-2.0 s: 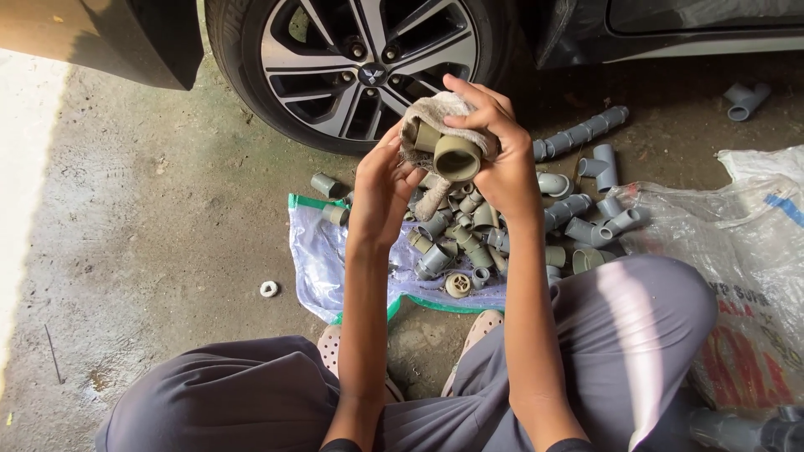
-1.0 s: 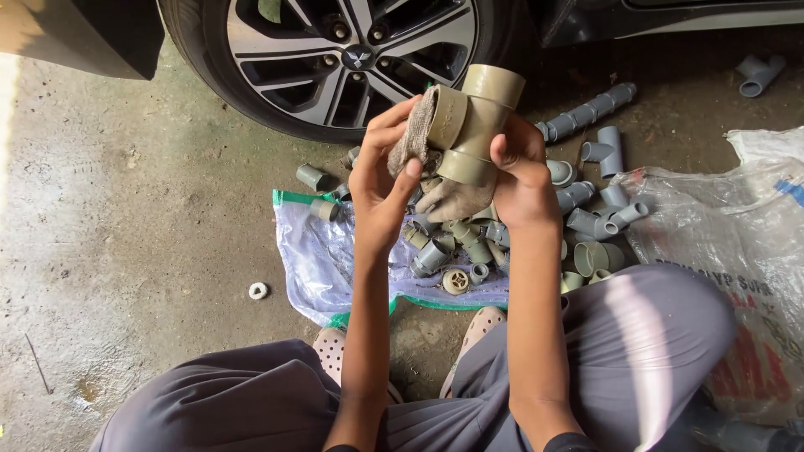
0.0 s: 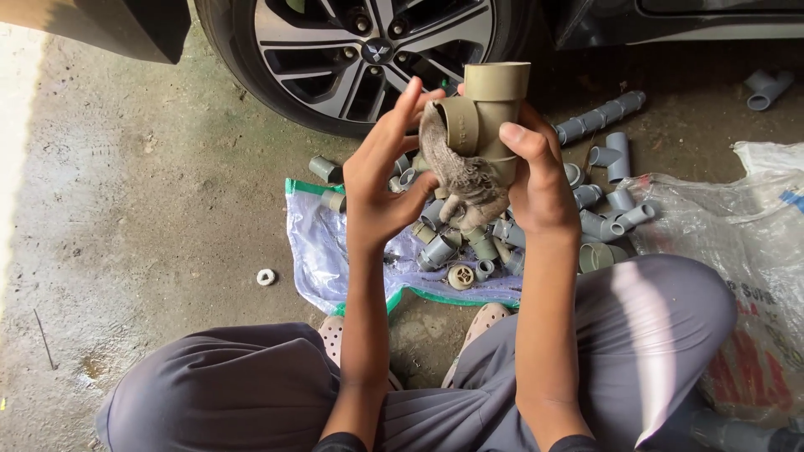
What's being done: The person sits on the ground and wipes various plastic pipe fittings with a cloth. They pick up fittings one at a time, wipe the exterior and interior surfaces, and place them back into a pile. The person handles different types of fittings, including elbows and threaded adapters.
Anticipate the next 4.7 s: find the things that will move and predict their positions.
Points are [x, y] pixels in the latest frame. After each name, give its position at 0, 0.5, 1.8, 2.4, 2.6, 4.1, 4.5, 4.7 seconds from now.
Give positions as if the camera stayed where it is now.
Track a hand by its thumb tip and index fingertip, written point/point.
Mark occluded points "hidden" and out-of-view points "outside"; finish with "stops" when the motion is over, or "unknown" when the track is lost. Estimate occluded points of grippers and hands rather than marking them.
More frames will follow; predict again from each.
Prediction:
dirty beige knit cloth: [460, 176] [436, 196] [398, 132] [391, 154] [370, 156] [426, 158] [433, 161] [438, 163]
beige plastic tee fitting: [487, 123] [478, 137] [432, 129] [484, 114] [446, 168] [469, 119] [473, 123] [472, 126]
left hand: [441, 173]/[412, 90] [443, 199]/[397, 106] [386, 118]/[369, 77] [354, 124]/[351, 86] [330, 128]/[334, 87] [420, 160]/[400, 120] [415, 145]/[427, 107] [420, 150]/[426, 89]
right hand: [505, 129]/[468, 88] [471, 179]/[464, 108] [407, 188]/[451, 82] [547, 92]/[444, 84] [481, 147]/[430, 99] [494, 137]/[499, 57] [490, 146]/[504, 67] [476, 147]/[534, 55]

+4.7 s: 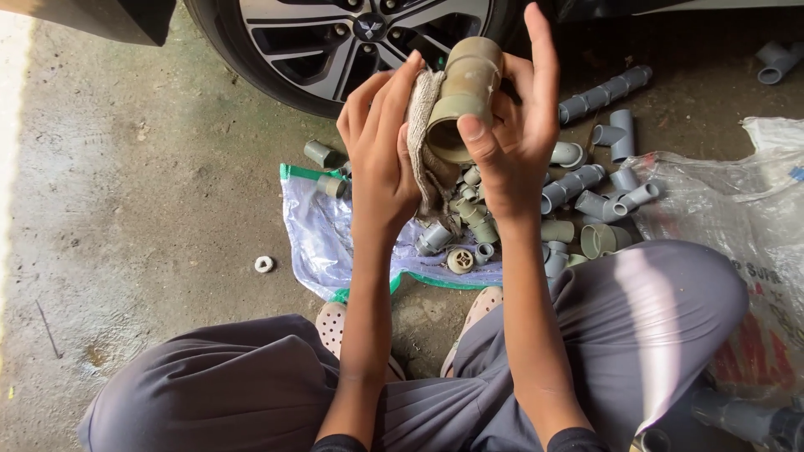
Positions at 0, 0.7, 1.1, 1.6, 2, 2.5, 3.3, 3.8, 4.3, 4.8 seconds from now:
dirty beige knit cloth: [427, 138] [399, 153] [404, 156] [425, 155] [417, 144] [430, 156] hidden hidden [737, 312] [358, 193]
beige plastic tee fitting: [464, 97] [445, 102] [463, 96] [500, 87] [543, 95] [546, 112] outside outside hidden hidden
left hand: [406, 124]/[413, 57] [407, 101]/[427, 78] [438, 131]/[440, 88] [405, 90]/[445, 84] [387, 87]/[422, 71] [425, 90]/[443, 71] outside outside outside [318, 164]/[320, 137]
right hand: [466, 118]/[530, 16] [425, 151]/[490, 11] [457, 103]/outside [557, 59]/[540, 14] [602, 58]/[489, 42] [633, 98]/[525, 76] outside outside outside [432, 162]/[492, 111]

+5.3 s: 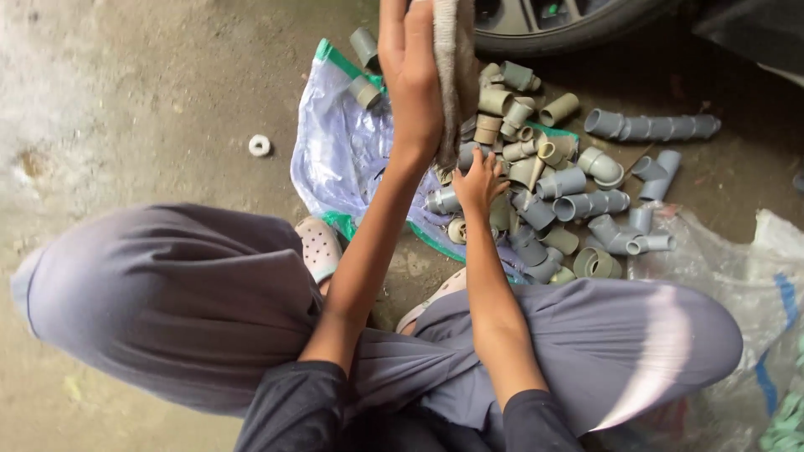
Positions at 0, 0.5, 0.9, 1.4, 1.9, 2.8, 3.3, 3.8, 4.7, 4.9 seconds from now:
dirty beige knit cloth: [454, 75] [498, 74] [505, 96] [526, 111] [541, 115] [519, 105] [512, 111] [516, 84] [579, 5] outside
gray threaded pipe adapter: [470, 156] [474, 159] [477, 153] hidden hidden [654, 38] [633, 79] [602, 63] [635, 3] [639, 4]
left hand: [424, 2]/outside outside [498, 10]/outside [531, 13]/outside [544, 9]/outside [520, 14]/outside [514, 13]/outside [503, 13]/outside [579, 45]/outside [555, 16]/outside
right hand: [456, 174]/[474, 153] [464, 172]/[477, 155] [465, 168]/[489, 143] [460, 168]/[481, 145] [462, 173]/[498, 140] [654, 67]/[698, 45] [762, 87]/[683, 35] [692, 68]/[650, 31] [712, 35]/[610, 2] [731, 32]/outside

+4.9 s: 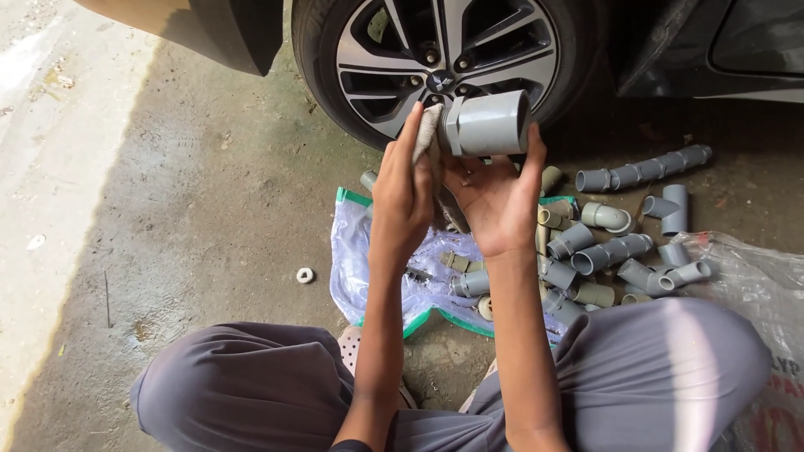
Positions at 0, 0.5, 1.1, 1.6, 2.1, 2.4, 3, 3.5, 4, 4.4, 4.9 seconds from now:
dirty beige knit cloth: [428, 141] [418, 175] [471, 86] [447, 187] [489, 168] [513, 145] [491, 142] [496, 158] [468, 162] [486, 169] [481, 178]
gray threaded pipe adapter: [485, 126] [467, 143] [481, 129] [485, 127] [528, 119] [548, 125] [517, 138] [525, 144] [497, 158] [507, 159] [519, 160]
left hand: [418, 155]/[411, 100] [412, 152]/[409, 141] [463, 48]/[475, 30] [488, 72]/[472, 71] [551, 114]/[567, 77] [521, 176]/[539, 67] [500, 166]/[498, 100] [480, 136]/[504, 115] [468, 134]/[470, 130] [491, 162]/[489, 150] [498, 152]/[485, 133]
right hand: [537, 125]/[477, 120] [518, 121]/[482, 133] [527, 130]/[477, 119] [533, 128]/[469, 121] [558, 131]/[492, 112] [580, 138]/[513, 123] [517, 130]/[537, 111] [540, 125]/[538, 136] [506, 140]/[495, 147] [523, 133]/[498, 153] [535, 150]/[513, 147]

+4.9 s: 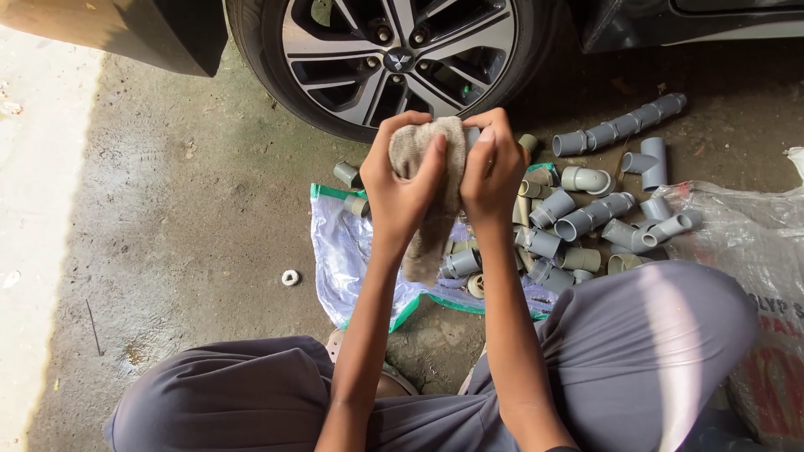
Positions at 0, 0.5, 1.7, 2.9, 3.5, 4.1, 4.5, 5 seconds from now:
dirty beige knit cloth: [430, 169] [425, 155] [419, 169] [375, 128] [384, 133] [386, 135] [373, 186] [357, 177]
gray threaded pipe adapter: [469, 144] [456, 137] hidden [403, 137] [407, 136] [415, 142] [405, 190] [392, 172]
left hand: [444, 140]/[427, 121] [420, 126]/[420, 118] [414, 121]/[411, 113] [359, 94]/[373, 96] [367, 95]/[381, 100] [361, 91]/[380, 88] [333, 129]/[367, 118] [315, 132]/[337, 119]
right hand: [485, 132]/[463, 130] [453, 135]/[449, 120] [449, 129]/[443, 133] outside outside [503, 115]/[474, 147] [528, 213]/[498, 228] [390, 216]/[400, 131]

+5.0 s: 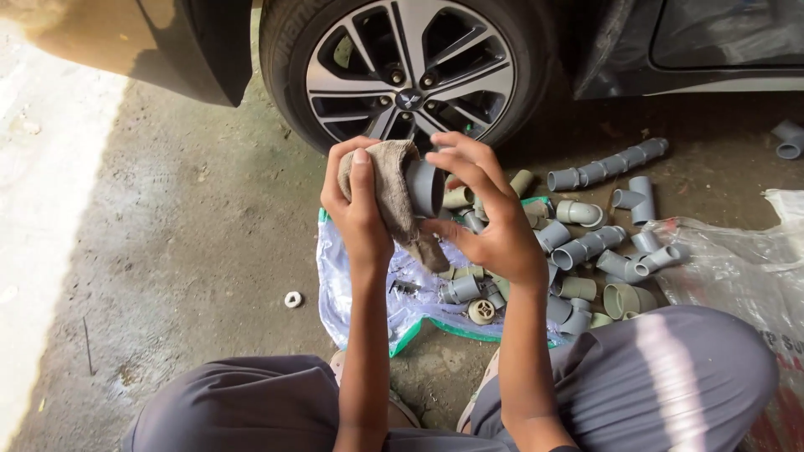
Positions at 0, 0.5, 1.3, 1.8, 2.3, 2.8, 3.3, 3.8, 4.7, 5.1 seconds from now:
dirty beige knit cloth: [391, 192] [428, 197] [405, 188] [413, 194] [420, 187] [409, 178] [395, 182] [404, 181] [477, 269] [511, 213]
gray threaded pipe adapter: [421, 188] [459, 187] [434, 182] [443, 176] [447, 176] [437, 182] [481, 171] [492, 186] [489, 198] [601, 196]
left hand: [359, 152]/[375, 143] [403, 155]/[413, 149] [383, 144]/[406, 147] [413, 159]/[411, 147] [407, 151]/[413, 143] [378, 150]/[394, 137] [359, 150]/[375, 135] [368, 150]/[377, 131] [474, 170]/[475, 142] [520, 229]/[524, 179]
right hand: [420, 225]/[433, 153] [458, 176]/[453, 167] [421, 201]/[438, 164] [434, 184]/[444, 175] [440, 191]/[445, 150] [451, 187]/[458, 162] [521, 147]/[480, 153] [510, 143]/[454, 169] [540, 153]/[490, 165] [629, 156]/[566, 165]

